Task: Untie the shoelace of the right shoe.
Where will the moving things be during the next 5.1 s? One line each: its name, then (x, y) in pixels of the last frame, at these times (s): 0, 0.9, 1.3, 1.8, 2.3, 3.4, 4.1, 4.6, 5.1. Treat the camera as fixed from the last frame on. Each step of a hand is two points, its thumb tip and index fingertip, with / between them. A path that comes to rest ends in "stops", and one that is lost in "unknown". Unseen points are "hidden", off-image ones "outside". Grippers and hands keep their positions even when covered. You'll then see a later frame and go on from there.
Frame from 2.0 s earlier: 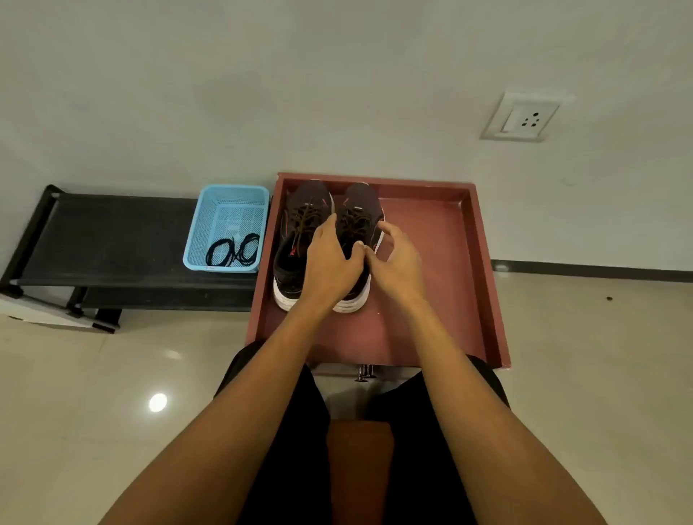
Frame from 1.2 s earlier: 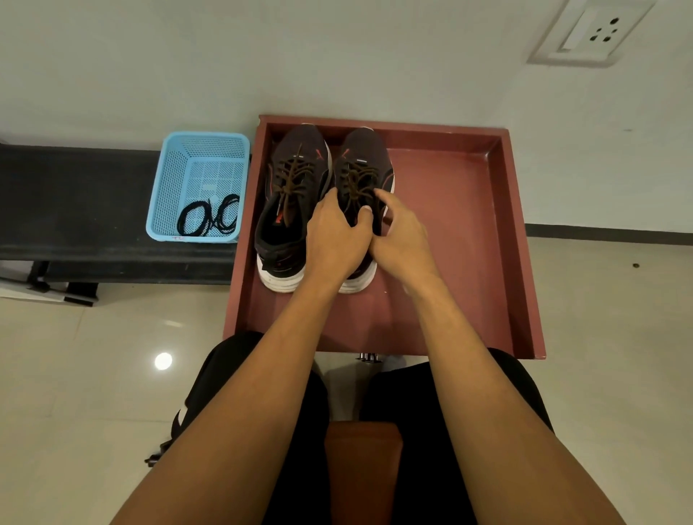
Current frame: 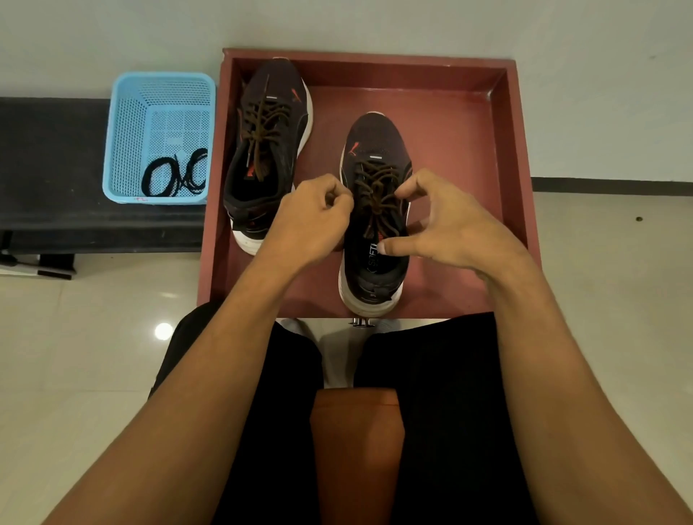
left hand: (347, 200)/(357, 209) (370, 234)/(361, 224) (366, 219)/(356, 216) (350, 214)/(336, 218) (343, 213)/(327, 215) (366, 199)/(370, 185) (367, 196)/(369, 185) (355, 193)/(353, 188) (303, 144)/(293, 126)
right hand: (378, 249)/(394, 199) (371, 192)/(376, 183) (384, 174)/(390, 173) (436, 134)/(439, 143) (476, 116)/(472, 127) (393, 178)/(398, 169) (388, 196)/(390, 196) (399, 193)/(394, 183) (459, 146)/(471, 128)

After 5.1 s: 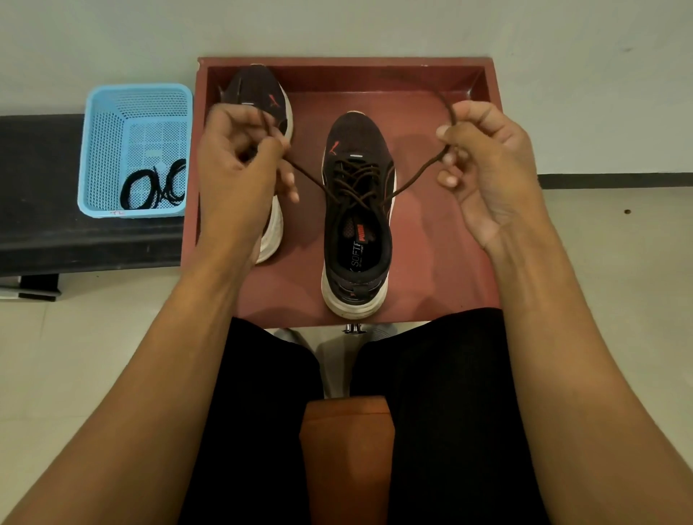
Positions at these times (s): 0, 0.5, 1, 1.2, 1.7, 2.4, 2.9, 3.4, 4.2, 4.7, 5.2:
brown shoelace: (358, 186) (357, 182) (366, 180) (368, 180) (358, 181) (358, 180) (368, 177) (370, 177) (355, 176) (356, 175) (350, 174)
left hand: (278, 146)/(266, 128) (318, 144)/(315, 116) (375, 214)/(379, 196) (379, 210)/(376, 198) (340, 191)/(335, 186) (338, 182)/(332, 181) (372, 193)/(364, 190) (385, 212)/(374, 188) (317, 158)/(309, 159) (340, 163)/(326, 173) (339, 198)/(337, 209)
right hand: (438, 142)/(449, 122) (381, 176)/(401, 196) (387, 211)/(389, 220) (388, 213)/(389, 221) (390, 209)/(395, 216) (390, 207)/(397, 215) (390, 207)/(395, 216) (393, 208)/(398, 215) (392, 206)/(397, 213) (385, 208)/(396, 207) (347, 203)/(349, 191)

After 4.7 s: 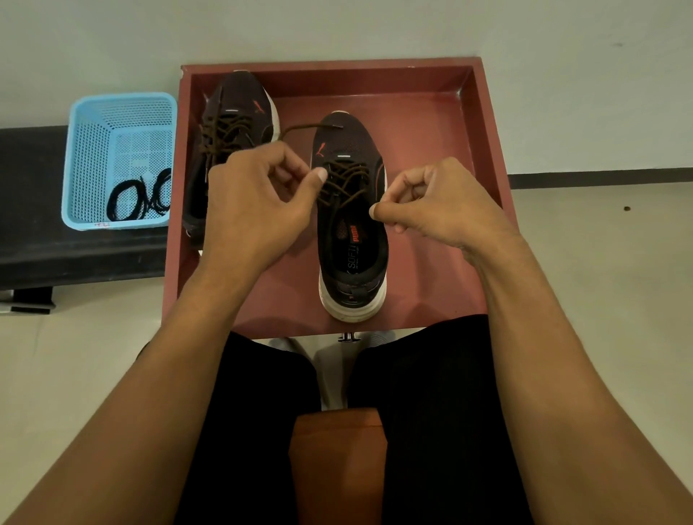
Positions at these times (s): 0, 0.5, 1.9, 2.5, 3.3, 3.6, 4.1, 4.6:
brown shoelace: (341, 181) (336, 179) (347, 184) (340, 184) (349, 182) (353, 180) (359, 178) (360, 177)
left hand: (323, 169)/(310, 179) (325, 205)/(323, 216) (318, 205)/(318, 217) (320, 201)/(320, 215) (318, 201)/(317, 215) (319, 199)/(317, 213) (356, 195)/(355, 179) (359, 186)/(355, 185)
right hand: (373, 214)/(384, 212) (333, 209)/(335, 197) (377, 181)/(381, 180) (342, 204)/(349, 196) (365, 193)/(371, 187) (399, 145)/(404, 145) (359, 191)/(388, 198) (386, 193)/(385, 202)

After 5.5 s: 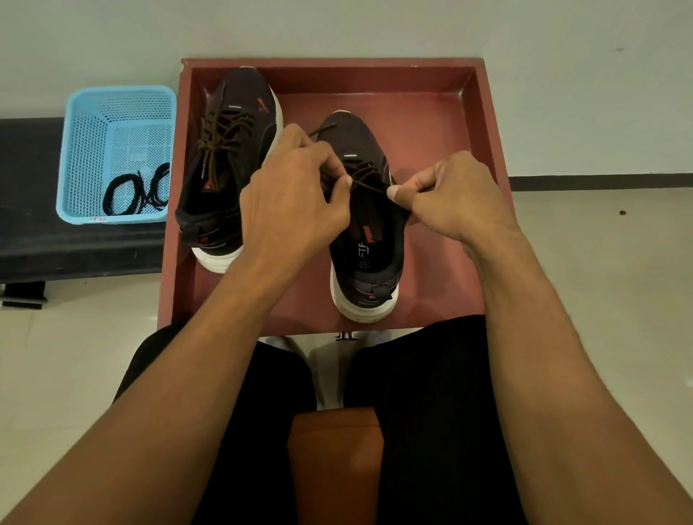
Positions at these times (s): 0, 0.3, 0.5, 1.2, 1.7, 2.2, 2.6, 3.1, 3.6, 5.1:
brown shoelace: (361, 174) (357, 175) (367, 173) (370, 170) (350, 172) (351, 173) (356, 172) (341, 171) (357, 171) (361, 172)
left hand: (345, 175)/(339, 174) (359, 190)/(346, 169) (377, 200)/(368, 185) (373, 191)/(371, 171) (327, 161)/(324, 159) (309, 132)/(300, 105) (355, 184)/(334, 196) (325, 187)/(333, 195) stops
right hand: (390, 188)/(397, 205) (385, 188)/(393, 203) (382, 189)/(391, 203) (384, 187)/(392, 201) (389, 185)/(397, 202) (385, 189)/(393, 204) (383, 192)/(391, 198) (335, 188)/(340, 178) (385, 170)/(390, 171) (401, 160)/(407, 163)

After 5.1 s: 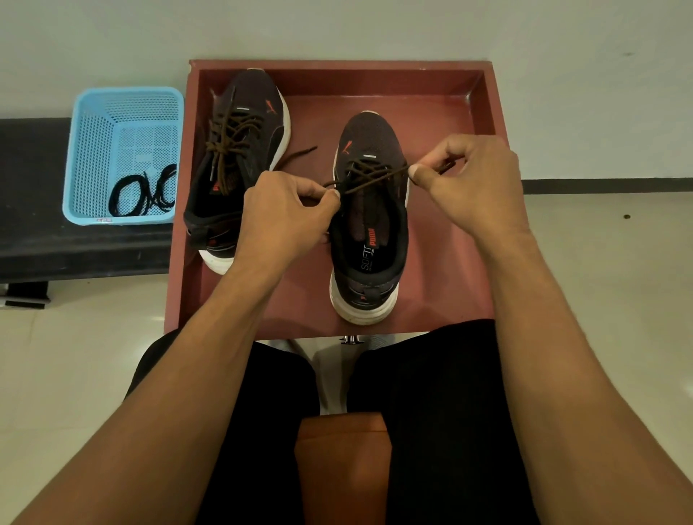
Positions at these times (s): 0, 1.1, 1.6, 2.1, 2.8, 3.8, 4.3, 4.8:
left hand: (334, 189)/(341, 199) (336, 188)/(342, 197) (335, 187)/(341, 198) (339, 195)/(334, 203) (378, 190)/(372, 173) (378, 194)/(373, 182) (336, 181)/(343, 168) (368, 186)/(365, 185)
right hand: (410, 164)/(416, 167) (365, 184)/(367, 173) (365, 190)/(365, 188) (400, 150)/(412, 142) (386, 180)/(394, 192) stops

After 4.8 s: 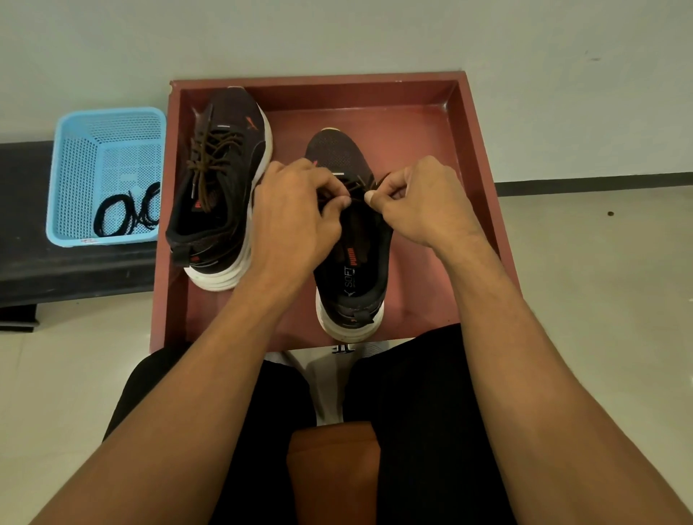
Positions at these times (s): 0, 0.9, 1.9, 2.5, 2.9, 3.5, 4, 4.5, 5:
brown shoelace: (352, 188) (351, 190) (331, 191) (355, 187) (341, 195) (354, 198) (354, 194) (353, 198) (338, 187)
left hand: (348, 198)/(345, 196) (343, 195)/(340, 197) (291, 180)/(292, 180) (343, 195)/(344, 195) (332, 213)/(335, 209) (348, 197)/(349, 195) (354, 197)/(354, 190) (350, 206)/(350, 205) (327, 177)/(328, 176)

